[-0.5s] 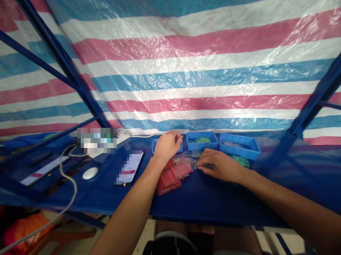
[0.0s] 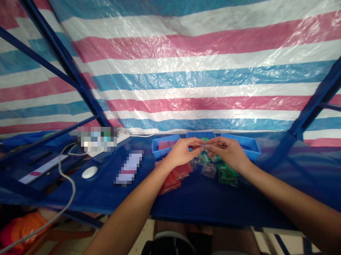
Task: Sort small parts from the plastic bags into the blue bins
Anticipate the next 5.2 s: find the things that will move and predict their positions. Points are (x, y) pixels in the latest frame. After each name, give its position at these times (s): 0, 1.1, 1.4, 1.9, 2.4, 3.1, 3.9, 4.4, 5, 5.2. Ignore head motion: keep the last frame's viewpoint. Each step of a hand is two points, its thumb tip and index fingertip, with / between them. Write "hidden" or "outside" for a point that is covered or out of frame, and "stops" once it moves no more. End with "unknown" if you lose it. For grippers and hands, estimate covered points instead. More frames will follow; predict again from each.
small clear parts bag: (205, 147) (205, 145) (204, 142) (208, 146) (198, 142) (207, 145) (207, 141) (223, 137) hidden hidden
left hand: (205, 150)/(206, 146) (204, 151)/(207, 142) (203, 150)/(207, 143) (207, 155)/(211, 145) (202, 141)/(200, 134) (208, 152)/(212, 140) (203, 141)/(202, 135) (213, 166)/(213, 156) (211, 164)/(211, 159) (211, 164)/(210, 160)
right hand: (206, 147)/(206, 145) (206, 149)/(207, 142) (206, 149)/(207, 141) (210, 151)/(208, 143) (206, 153)/(201, 144) (210, 144)/(211, 142) (210, 142)/(210, 143) (222, 135)/(218, 134) (210, 146)/(208, 143) (206, 148)/(204, 145)

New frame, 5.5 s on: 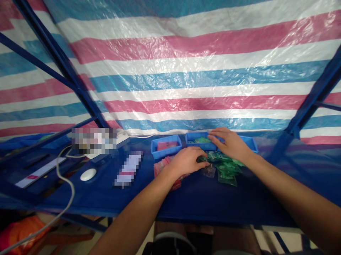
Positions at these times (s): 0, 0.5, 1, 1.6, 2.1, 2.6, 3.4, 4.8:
small green parts bag: hidden (206, 157) (201, 152) (202, 143) (203, 145) (202, 143) (207, 150) (207, 150)
left hand: (210, 164)/(209, 159) (209, 160)/(208, 159) (202, 156)/(206, 155) (205, 150)/(202, 139) (202, 153)/(202, 141) (203, 146)/(201, 135) (207, 150)/(210, 148) (213, 159)/(213, 146)
right hand: (209, 140)/(206, 139) (215, 139)/(217, 144) (206, 153)/(204, 151) (207, 146)/(208, 141) (204, 151)/(205, 144) (207, 146)/(209, 142) (209, 141)/(207, 141) (210, 144)/(207, 140)

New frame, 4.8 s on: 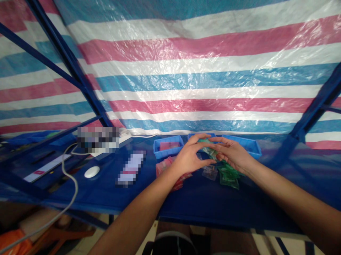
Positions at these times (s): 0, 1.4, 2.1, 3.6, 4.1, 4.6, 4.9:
small green parts bag: (209, 151) (204, 141) (204, 141) hidden hidden hidden hidden
small clear parts bag: hidden (202, 164) (200, 165) (207, 144) (206, 146) (211, 147) (213, 146)
left hand: (216, 160)/(216, 147) (200, 153)/(197, 139) (199, 151)/(199, 143) (208, 149)/(208, 141) (204, 149)/(206, 141) (209, 149)/(211, 140) (213, 154)/(213, 141)
right hand: (213, 145)/(210, 141) (209, 145)/(208, 147) (204, 172)/(201, 169) (209, 149)/(211, 144) (207, 151)/(207, 148) (210, 152)/(213, 152) (212, 146)/(215, 144)

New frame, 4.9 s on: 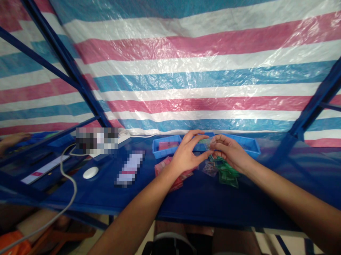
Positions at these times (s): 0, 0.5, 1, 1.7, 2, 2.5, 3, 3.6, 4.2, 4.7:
small clear parts bag: (211, 145) (207, 143) (227, 129) hidden hidden hidden hidden hidden hidden hidden
small clear parts bag: hidden hidden hidden (204, 155) (205, 146) (205, 144) (205, 142) (203, 146) stops
left hand: (211, 153)/(211, 140) (204, 145)/(205, 140) (207, 152)/(208, 150) (201, 156)/(209, 155) (205, 148)/(209, 144) (208, 152)/(208, 142) (205, 149)/(206, 141) (204, 152)/(206, 144) (203, 150)/(207, 144) (212, 153)/(212, 142)
right hand: (210, 146)/(213, 143) (208, 144)/(207, 147) (226, 132)/(228, 132) (215, 141)/(214, 143) (207, 151)/(205, 144) (207, 148)/(209, 143) (207, 148)/(207, 142) (205, 151)/(205, 149) (206, 150)/(207, 149) (210, 144)/(210, 142)

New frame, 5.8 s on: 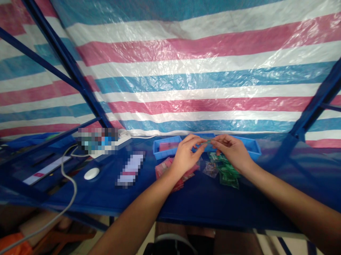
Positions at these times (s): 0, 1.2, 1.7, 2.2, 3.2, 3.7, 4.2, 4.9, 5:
small clear parts bag: (209, 143) (216, 135) (220, 132) (218, 133) hidden hidden hidden hidden hidden
small clear parts bag: hidden (210, 169) (210, 167) (210, 165) (206, 153) (205, 147) (207, 145) stops
left hand: (207, 146)/(208, 142) (211, 156)/(211, 151) (216, 176)/(218, 165) (213, 171)/(216, 166) (209, 152)/(211, 153) (205, 148)/(206, 142) (208, 151)/(207, 144) (209, 153)/(208, 143) (209, 153)/(209, 143)
right hand: (212, 142)/(213, 143) (218, 136)/(221, 131) (223, 132)/(225, 131) (221, 133)/(224, 133) (226, 132)/(220, 129) (214, 142)/(213, 139) (209, 148)/(209, 144) (210, 153)/(208, 145) (211, 153)/(208, 145)

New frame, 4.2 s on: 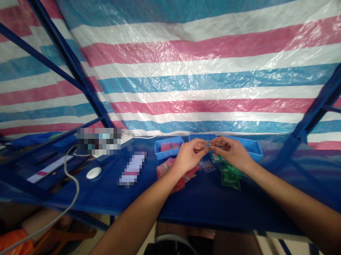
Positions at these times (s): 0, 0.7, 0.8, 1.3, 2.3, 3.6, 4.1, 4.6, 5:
small clear parts bag: (209, 145) (208, 146) (209, 146) (213, 145) (209, 145) (210, 148) (207, 144) (229, 142) hidden
left hand: (209, 151)/(208, 145) (210, 153)/(210, 143) (211, 153)/(210, 143) (212, 153)/(213, 140) (212, 152)/(212, 140) (214, 156)/(214, 146) (207, 146)/(206, 138) (220, 176)/(221, 160) (214, 171)/(217, 170)
right hand: (211, 148)/(211, 145) (212, 153)/(209, 146) (212, 153)/(209, 146) (213, 145)/(211, 139) (212, 145)/(214, 150) (213, 144)/(214, 140) (211, 146)/(209, 148) (227, 140)/(230, 138) (218, 144)/(220, 144)

